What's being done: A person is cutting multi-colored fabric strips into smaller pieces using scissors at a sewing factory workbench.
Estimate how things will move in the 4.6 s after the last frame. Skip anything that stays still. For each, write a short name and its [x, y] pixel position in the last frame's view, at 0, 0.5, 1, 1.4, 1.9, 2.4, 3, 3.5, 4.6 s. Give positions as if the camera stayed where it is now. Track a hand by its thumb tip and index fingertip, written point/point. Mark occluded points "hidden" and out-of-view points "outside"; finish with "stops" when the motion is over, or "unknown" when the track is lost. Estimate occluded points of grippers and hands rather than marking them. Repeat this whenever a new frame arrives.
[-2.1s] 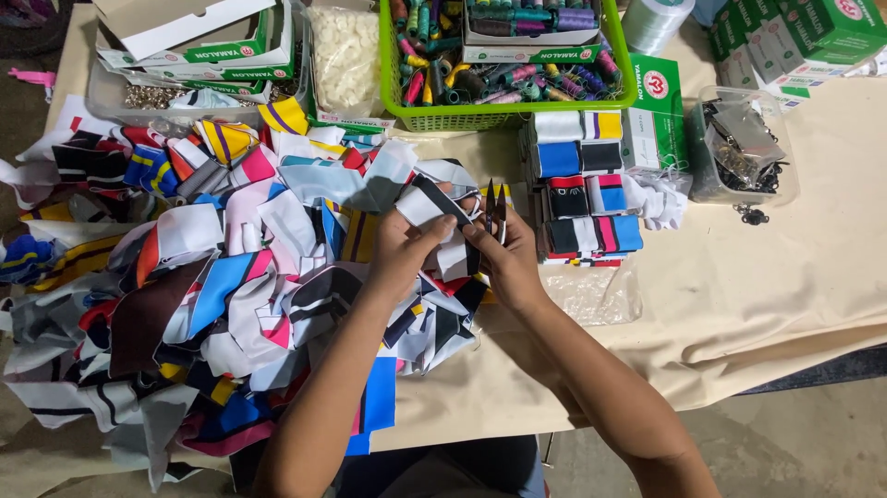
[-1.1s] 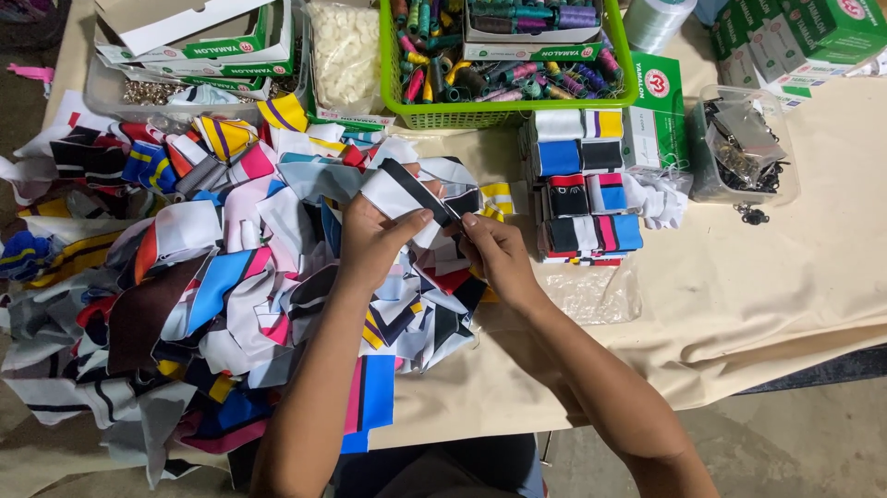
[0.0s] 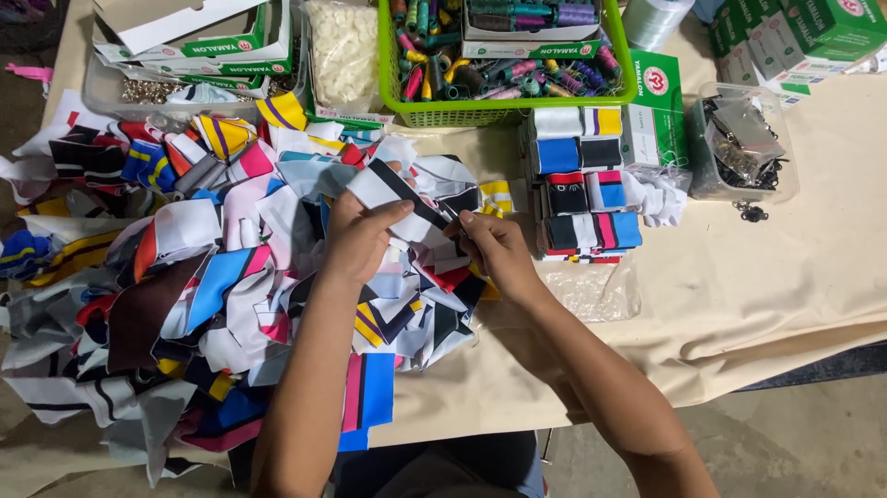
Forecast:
black thread snips: [456, 220] [455, 224] [453, 222] [453, 221] [451, 220] [457, 219] [457, 220] [455, 221] [495, 206]
white fabric strip with black stripe: [398, 199] [394, 196] [409, 201] [411, 201] [407, 201] [411, 202] [411, 203] [411, 203] [374, 200]
left hand: [422, 208]/[403, 169] [426, 215]/[406, 172] [442, 229]/[431, 184] [437, 220]/[428, 183] [439, 216]/[425, 181] [441, 217]/[428, 180] [447, 222]/[433, 181] [450, 222]/[437, 182] [387, 190]/[374, 161]
right hand: [461, 206]/[456, 248] [460, 215]/[445, 248] [459, 211]/[458, 260] [461, 209]/[461, 259] [458, 208]/[463, 258] [465, 207]/[468, 256] [466, 212]/[462, 257] [464, 217]/[458, 258] [484, 198]/[480, 206]

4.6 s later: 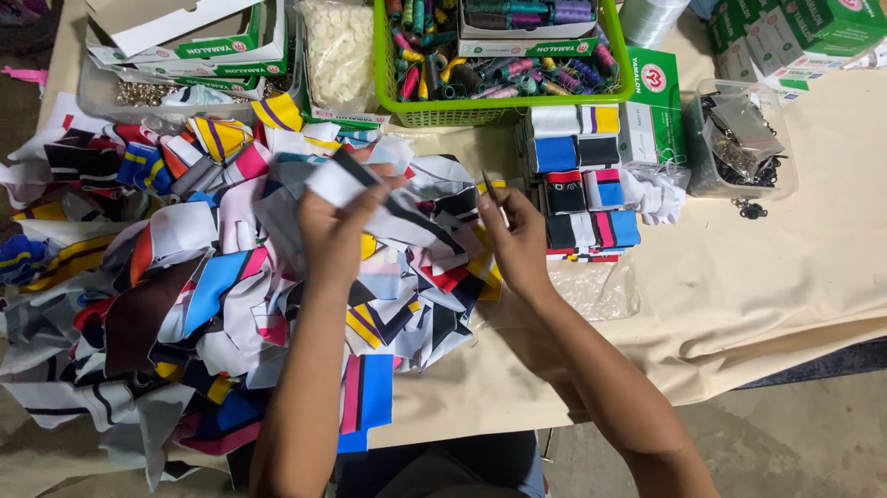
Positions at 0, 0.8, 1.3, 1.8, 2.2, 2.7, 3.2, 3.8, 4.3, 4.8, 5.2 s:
black thread snips: [493, 202] [449, 232] [588, 187] [748, 134] [612, 165] [439, 204] [474, 187] [575, 238] [676, 290] stops
white fabric strip with black stripe: [371, 198] [374, 218] [365, 204] [369, 203] [367, 204] [352, 189] [367, 194] [393, 213] [439, 224] [440, 221] [460, 181]
pale pink fabric strip with red end: hidden [446, 270] [477, 217] [468, 224] [468, 224] [401, 201] [465, 255] stops
yellow and white striped fabric strip: [494, 196] [494, 196] [494, 196] [494, 196] [464, 218] [407, 261] [430, 298] stops
left hand: [385, 187]/[371, 158] [376, 187]/[350, 192] [388, 197]/[365, 191] [384, 201]/[364, 191] [390, 202]/[367, 191] [368, 197]/[363, 189] [374, 183]/[389, 182] [407, 195]/[416, 200] [441, 231]/[474, 202] [406, 120]/[441, 200] [454, 226]/[454, 232]
right hand: [482, 195]/[479, 203] [451, 243]/[447, 222] [517, 193]/[520, 174] [726, 135]/[743, 115] [500, 256]/[478, 218] [425, 230]/[421, 198] [480, 213]/[476, 178] [626, 248]/[668, 219] [430, 292]/[430, 253] [434, 194]/[420, 203] [480, 137]/[460, 147]

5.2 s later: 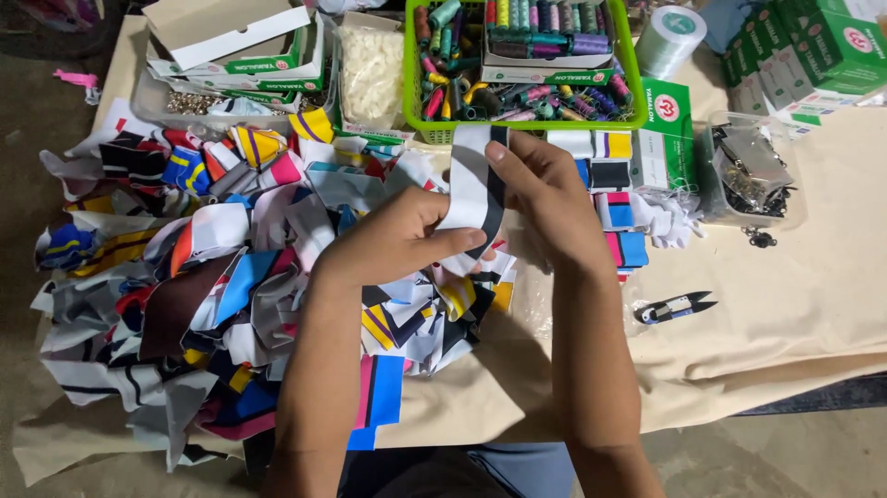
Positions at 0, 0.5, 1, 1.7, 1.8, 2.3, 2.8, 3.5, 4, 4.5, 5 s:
white fabric strip with black stripe: [474, 191] [476, 226] [485, 226] [487, 203] [487, 205] [490, 205] [496, 207] [480, 202] [477, 206] [480, 210] [482, 200]
left hand: [466, 232]/[466, 239] [476, 194]/[460, 235] [491, 209]/[459, 242] [480, 172]/[473, 177] [493, 180]/[490, 147] [494, 192]/[495, 191] [494, 184]/[498, 191] [483, 171]/[488, 184] [478, 169]/[479, 187] [483, 174]/[481, 198] [487, 178]/[484, 196]
right hand: [494, 151]/[476, 160] [477, 219]/[472, 188] [489, 211]/[486, 187] [533, 179]/[518, 168] [529, 185]/[512, 174] [504, 190]/[502, 167] [512, 181]/[507, 188] [497, 178]/[494, 176] [486, 188]/[482, 178] [501, 177]/[491, 195] [501, 178]/[496, 180]

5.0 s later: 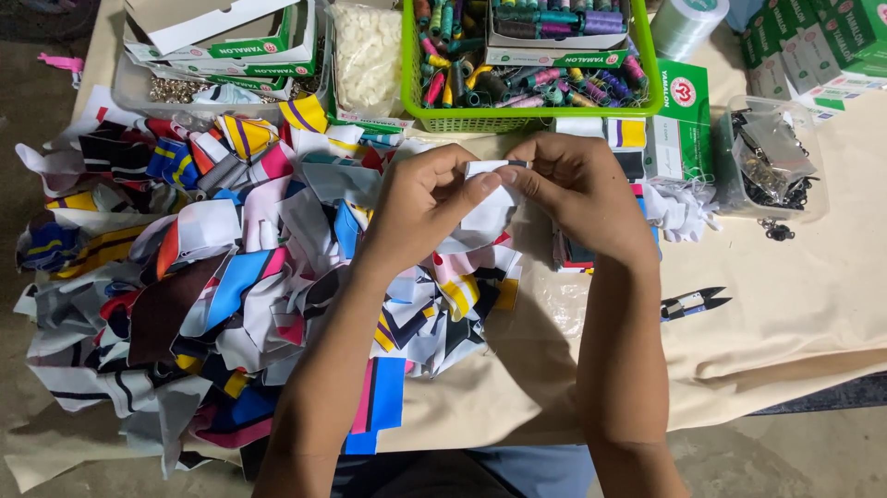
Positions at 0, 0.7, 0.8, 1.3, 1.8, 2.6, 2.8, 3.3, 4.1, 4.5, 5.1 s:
white fabric strip with black stripe: [485, 198] [491, 173] [489, 173] [471, 201] [469, 183] [472, 173] [474, 172] [476, 177] [479, 186] [543, 157] [644, 179]
left hand: [491, 175]/[487, 194] [493, 164]/[492, 166] [478, 163]/[483, 160] [469, 168]/[486, 167] [473, 160]/[462, 104] [472, 161]/[473, 152] [468, 159]/[471, 147] [466, 169]/[478, 148] [484, 169]/[495, 151] [520, 207]/[517, 202] [405, 263]/[408, 260]
right hand: [506, 174]/[499, 176] [499, 158]/[495, 153] [505, 155]/[500, 147] [513, 169]/[495, 168] [494, 153]/[491, 155] [483, 156]/[483, 152] [480, 159]/[474, 149] [497, 169]/[492, 155] [483, 185]/[479, 166] [593, 116]/[595, 117] [828, 104]/[808, 107]

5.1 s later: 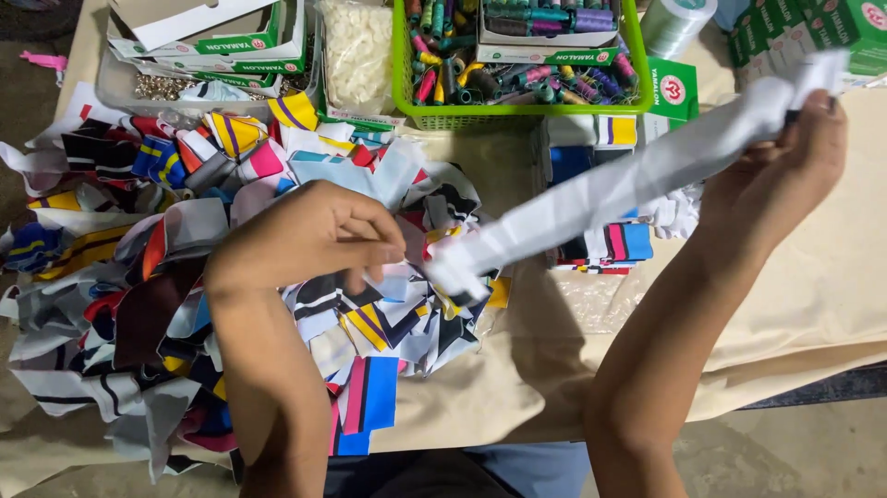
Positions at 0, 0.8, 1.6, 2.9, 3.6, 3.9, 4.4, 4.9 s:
white fabric strip with black stripe: [638, 177] [475, 202] [486, 211] [458, 186] [466, 185] [464, 183] [471, 173] [474, 206]
left hand: [399, 263]/[402, 260] [471, 178]/[465, 184] [455, 185]/[481, 184] [458, 167]/[461, 139] [464, 164]/[457, 154] [459, 160]/[459, 151] [473, 176]/[473, 154] [449, 168]/[476, 167]
right hand: [817, 102]/[798, 105] [488, 174]/[492, 167] [521, 178]/[494, 171] [468, 185]/[466, 178] [473, 182]/[460, 174] [471, 179]/[458, 175] [487, 171]/[476, 162] [512, 172]/[496, 164]

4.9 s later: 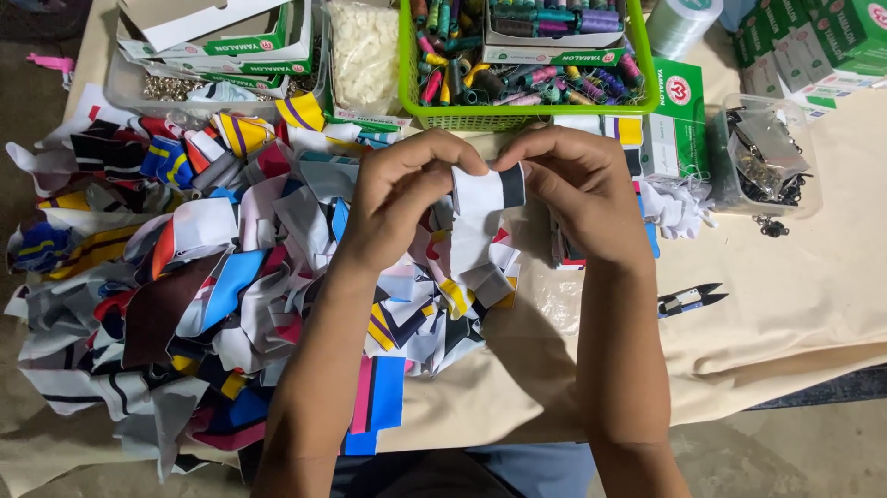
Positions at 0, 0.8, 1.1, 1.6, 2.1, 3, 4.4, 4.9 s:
white fabric strip with black stripe: [481, 201] [525, 153] [539, 163] [485, 178] [483, 177] [484, 191] [472, 174] [478, 167]
left hand: [458, 163]/[484, 162] [523, 216]/[522, 172] [498, 236]/[502, 173] [480, 163]/[478, 165] [481, 172]/[481, 157] [461, 152]/[482, 145] [467, 149]/[472, 135] [476, 149]/[481, 143]
right hand: [518, 168]/[503, 160] [569, 110]/[579, 104] [596, 105]/[609, 95] [504, 170]/[504, 154] [499, 169]/[489, 162] [521, 166]/[497, 151] [494, 158]/[485, 148] [484, 160]/[477, 144]

